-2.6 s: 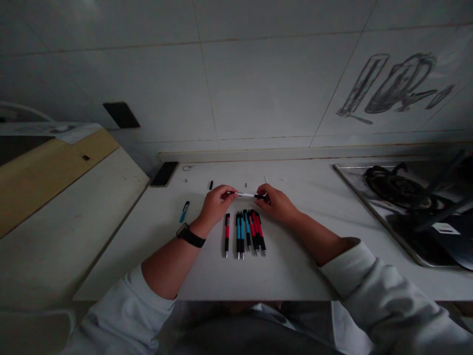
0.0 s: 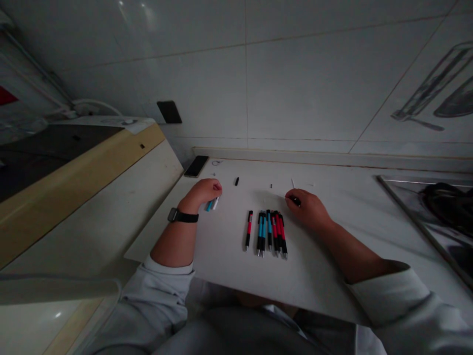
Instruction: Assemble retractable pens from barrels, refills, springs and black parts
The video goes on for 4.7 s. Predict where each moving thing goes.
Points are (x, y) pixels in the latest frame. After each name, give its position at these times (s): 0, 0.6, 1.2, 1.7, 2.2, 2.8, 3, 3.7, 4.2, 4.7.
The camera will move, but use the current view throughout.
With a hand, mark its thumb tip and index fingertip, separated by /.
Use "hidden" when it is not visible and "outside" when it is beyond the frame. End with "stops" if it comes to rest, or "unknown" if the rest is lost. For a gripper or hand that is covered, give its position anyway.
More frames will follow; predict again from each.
white pen barrel: (217, 202) (206, 205) (201, 204) (203, 201) stops
black pen grip: (295, 200) (295, 200) (291, 200) (281, 199) (270, 198) (255, 191) (253, 189) stops
thin white refill: (287, 197) (287, 195) (289, 185) (288, 191) (289, 190) (315, 171) (303, 181) (296, 186) hidden hidden
small black plunger: hidden hidden hidden hidden (279, 197) (265, 187) (262, 184) (263, 186) (263, 184) (274, 179)
left hand: (218, 193)/(221, 193) (210, 196)/(212, 197) (204, 194)/(205, 195) (276, 200)/(272, 193) (273, 203)/(275, 196) (264, 193)/(263, 190) (262, 189)/(260, 187) stops
right hand: (289, 201)/(286, 200) (288, 200)/(286, 200) (288, 192)/(290, 194) (284, 195)/(286, 198) (292, 189)/(293, 194) (310, 176)/(311, 176) (303, 182)/(301, 180) (296, 189)/(297, 186) (265, 184)/(264, 183) (274, 177)/(274, 179)

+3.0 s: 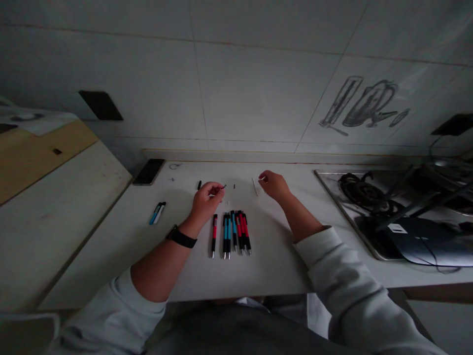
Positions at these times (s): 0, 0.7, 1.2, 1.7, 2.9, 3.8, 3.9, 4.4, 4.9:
small black plunger: (224, 186) (225, 188) (225, 187) (235, 180) (236, 185) stops
small metal spring: hidden (227, 201) (227, 201) (227, 201) (227, 201) (227, 201) (227, 201) (227, 198) (243, 184)
right hand: (262, 181)/(260, 179) (257, 187)/(257, 185) (227, 186)/(226, 185) (236, 179)/(236, 180) (238, 183)/(237, 184) (238, 183)/(233, 182) (238, 183)/(233, 182) (228, 196)/(229, 195) (247, 185)/(244, 186)

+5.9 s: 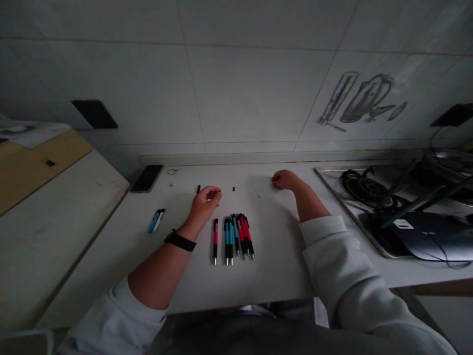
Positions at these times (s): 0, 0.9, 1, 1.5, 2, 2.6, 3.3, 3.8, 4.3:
right hand: (276, 184)/(273, 183) (264, 193)/(260, 190) (264, 195)/(260, 193) (263, 193)/(260, 192) (235, 191)/(233, 184) (235, 190)/(232, 187) (239, 191)/(235, 188) stops

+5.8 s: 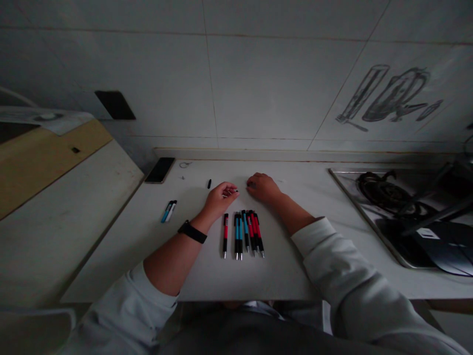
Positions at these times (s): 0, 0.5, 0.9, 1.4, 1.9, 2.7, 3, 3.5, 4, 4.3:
black pen grip: (230, 192) (232, 194) (241, 199) (246, 192) (244, 191) (248, 190) (247, 192) (243, 196) stops
silver pen tip: hidden hidden hidden (241, 193) (240, 191) (238, 190) (214, 174) (196, 175) (194, 177) (193, 177)
left hand: (238, 194)/(236, 189) (240, 196)/(238, 190) (243, 202)/(246, 196) (239, 194)/(239, 195) (237, 191)/(238, 195) (236, 190)/(236, 194) (211, 176)/(212, 175) (191, 178)/(193, 180) unknown
right hand: (248, 188)/(248, 185) (251, 182)/(250, 184) (244, 200)/(244, 204) (252, 189)/(252, 199) (249, 193)/(249, 197) (250, 195)/(249, 191) (250, 196)/(249, 192) (248, 200)/(245, 196) stops

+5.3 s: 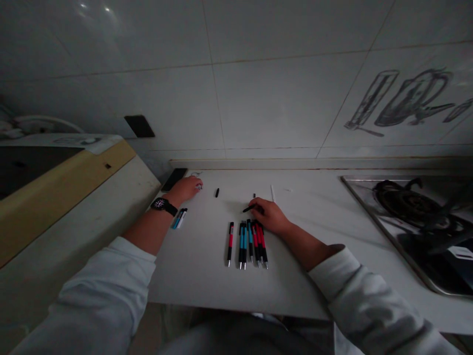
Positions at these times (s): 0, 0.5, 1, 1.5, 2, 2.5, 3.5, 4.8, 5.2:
black pen grip: (249, 208) (249, 209) (249, 209) (248, 207) (248, 211) (220, 191) (220, 193) hidden (221, 193)
right hand: (253, 211)/(249, 208) (253, 212)/(248, 209) (254, 212)/(249, 209) (251, 211)/(249, 208) (248, 214)/(251, 213) (252, 204)/(252, 206) (252, 206)/(252, 207) (261, 223)/(257, 216) (267, 226)/(262, 215)

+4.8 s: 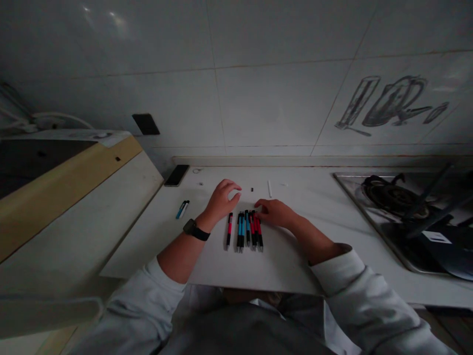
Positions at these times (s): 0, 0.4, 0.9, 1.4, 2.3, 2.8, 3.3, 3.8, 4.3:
red pen with black grip: (260, 232) (263, 232) (255, 209) (250, 196) (249, 195) (246, 194) (246, 196) (246, 196) (243, 193)
left hand: (237, 194)/(240, 191) (239, 203)/(243, 199) (247, 210)/(249, 204) (237, 197)/(238, 195) stops
right hand: (258, 214)/(255, 209) (264, 217)/(259, 207) (258, 212)/(254, 200) (258, 200)/(256, 199) (259, 199)/(257, 198) (258, 201)/(258, 198) (258, 202)/(257, 197) (257, 203)/(256, 198) (260, 200)/(257, 200)

